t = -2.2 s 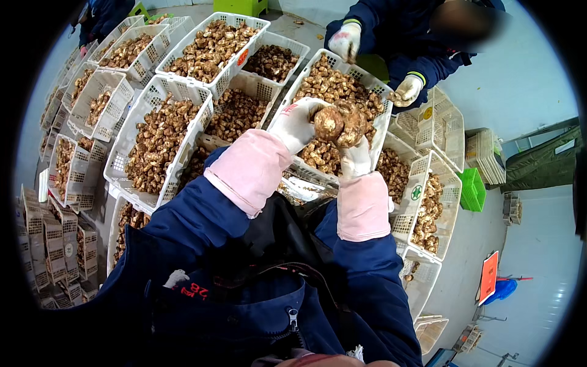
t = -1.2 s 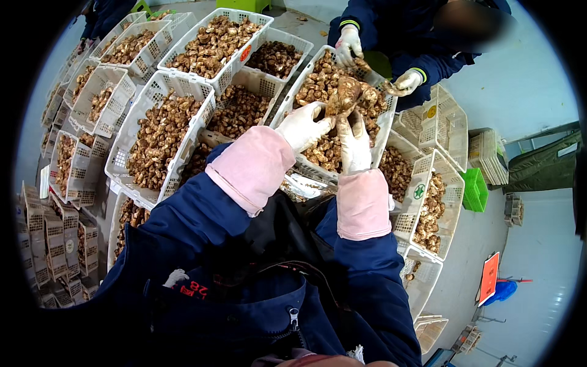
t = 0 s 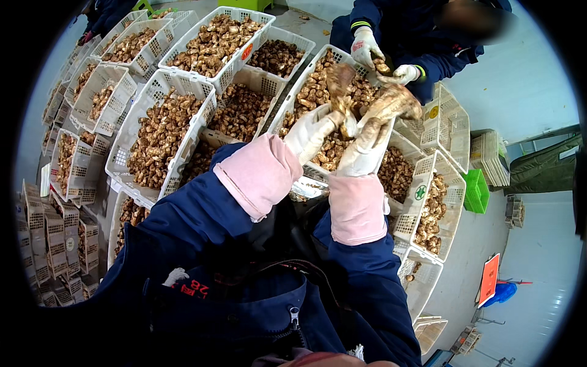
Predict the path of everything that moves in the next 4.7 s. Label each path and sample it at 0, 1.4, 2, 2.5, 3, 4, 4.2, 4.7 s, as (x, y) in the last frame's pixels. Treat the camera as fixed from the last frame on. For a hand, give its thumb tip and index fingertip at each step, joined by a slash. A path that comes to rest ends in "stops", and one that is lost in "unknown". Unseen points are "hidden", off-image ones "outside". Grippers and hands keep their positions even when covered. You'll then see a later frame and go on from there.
large mushroom with dark brown cap: (341, 92) (321, 98) (312, 96) (305, 115) (297, 134) stops
large mushroom with thick pale stem: (391, 105) (357, 102) (358, 106) (368, 104) (332, 101) (296, 106) hidden hidden
left hand: (340, 114)/(347, 107) (330, 115)/(332, 108) (328, 112)/(326, 96) (327, 119)/(317, 106) (323, 100)/(325, 90) (298, 103)/(301, 103) (236, 40)/(241, 44) (295, 91)/(303, 90)
right hand: (376, 117)/(385, 105) (354, 121)/(358, 110) (352, 122)/(354, 110) (379, 120)/(365, 116) (351, 114)/(335, 113) (343, 120)/(331, 126) (328, 123)/(322, 119) (321, 131)/(323, 123)

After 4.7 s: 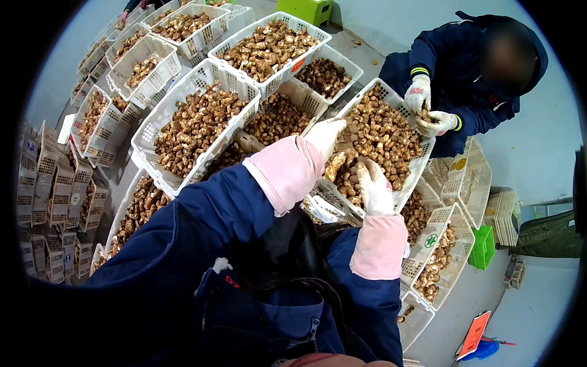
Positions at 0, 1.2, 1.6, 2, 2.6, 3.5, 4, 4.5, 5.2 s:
large mushroom with dark brown cap: (338, 161) (351, 140) (374, 150) (378, 148) (376, 162) (377, 159) (390, 144) (450, 271) hidden
left hand: (344, 121)/(352, 121) (343, 111)/(349, 109) (375, 133)/(380, 123) (376, 145)/(381, 143) (381, 157)/(380, 160) (374, 169)/(381, 159) (374, 151)/(378, 132) (371, 144)/(371, 133) (361, 120)/(362, 119)
right hand: (360, 166)/(362, 158) (366, 148)/(370, 142) (378, 163)/(374, 155) (381, 162)/(382, 156) (379, 171)/(388, 165) (378, 169)/(384, 169) (373, 172)/(386, 167) (454, 219)/(454, 216) (410, 188)/(416, 181)

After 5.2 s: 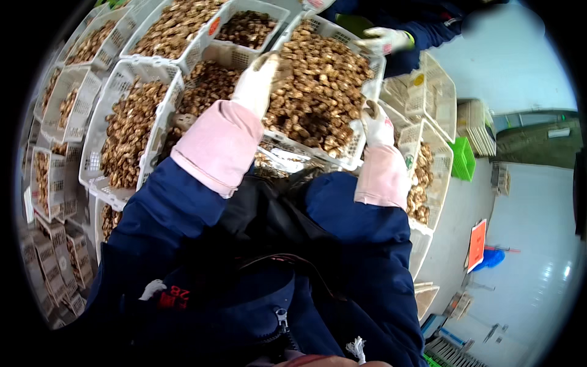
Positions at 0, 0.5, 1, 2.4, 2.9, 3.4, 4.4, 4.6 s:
left hand: (275, 56)/(278, 55) (250, 49)/(255, 46) (239, 48)/(247, 43) (256, 52)/(265, 49) (281, 65)/(289, 62) (277, 57)/(281, 53) (268, 54)/(272, 56) (269, 54)/(273, 53)
right hand: (361, 110)/(365, 101) (311, 116)/(306, 100) (280, 115)/(267, 98) (309, 103)/(311, 89) (321, 83)/(315, 77) (339, 97)/(338, 87) (300, 103)/(302, 88) (304, 113)/(308, 89)

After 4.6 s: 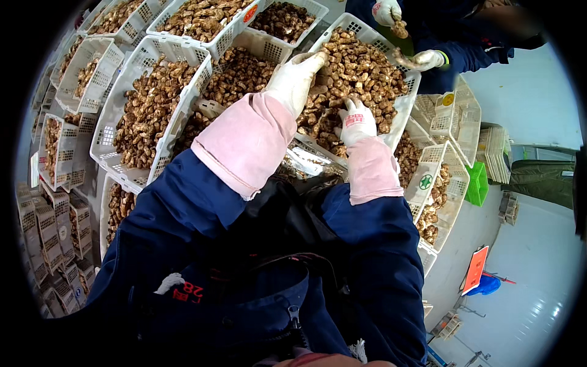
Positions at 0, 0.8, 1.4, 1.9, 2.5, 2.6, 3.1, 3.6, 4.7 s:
small brown mushroom: hidden hidden (358, 89) (354, 99) (348, 76) (308, 54) (227, 108) (200, 102) (154, 109)
left hand: (322, 56)/(325, 56) (326, 65)/(329, 64) (322, 58)/(322, 57) (349, 86)/(350, 78) (335, 80)/(334, 59) (298, 55)/(299, 40) (217, 109)/(218, 99) (192, 108)/(189, 100) (157, 112)/(150, 102)
right hand: (339, 121)/(348, 98) (357, 121)/(356, 105) (349, 97)/(356, 95) (360, 109)/(357, 100) (352, 100)/(356, 89) (360, 101)/(362, 88) (367, 110)/(368, 95) (359, 106)/(362, 93) (346, 114)/(350, 101)

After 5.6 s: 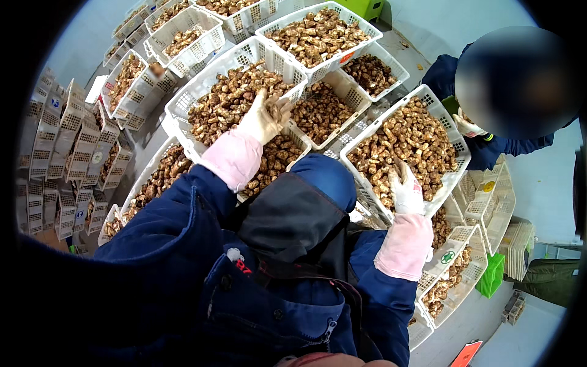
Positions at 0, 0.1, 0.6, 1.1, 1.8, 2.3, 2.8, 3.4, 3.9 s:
left hand: (265, 88)/(279, 94) (271, 98)/(287, 101) (289, 125)/(306, 98) (251, 113)/(256, 105) (262, 111)/(281, 112) (303, 69)/(310, 72) (380, 117)/(386, 116) (401, 129)/(406, 129) (398, 127)/(405, 131)
right hand: (393, 173)/(400, 161) (393, 174)/(402, 162) (396, 177)/(403, 164) (401, 181)/(409, 170) (397, 185)/(408, 174) (431, 185)/(436, 174) (412, 170)/(413, 159) (439, 177)/(437, 170) (433, 281)/(437, 275)

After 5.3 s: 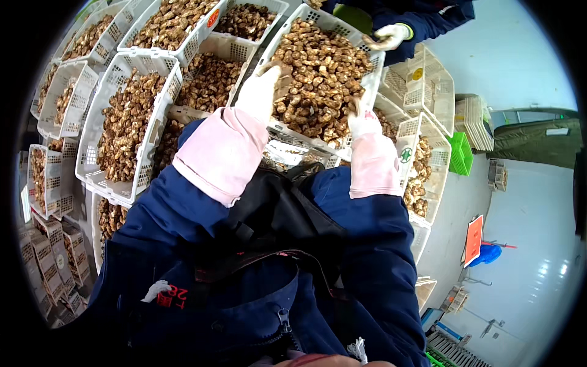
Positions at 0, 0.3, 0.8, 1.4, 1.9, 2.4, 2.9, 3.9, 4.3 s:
small brown mushroom: hidden hidden hidden hidden hidden hidden (332, 82) (314, 75) (325, 83)
left hand: (278, 69)/(282, 64) (287, 61)/(293, 58) (291, 67)/(294, 61) (301, 75)/(300, 73) (276, 59)/(285, 53) (282, 61)/(286, 59) (275, 63)/(277, 60) (295, 60)/(304, 60) (282, 54)/(294, 48)
right hand: (356, 117)/(356, 104) (343, 131)/(347, 122) (334, 107)/(345, 93) (321, 74)/(321, 61) (331, 97)/(332, 82) (337, 82)/(339, 78) (330, 84)/(338, 77) (329, 75)/(320, 69) (347, 72)/(332, 63)

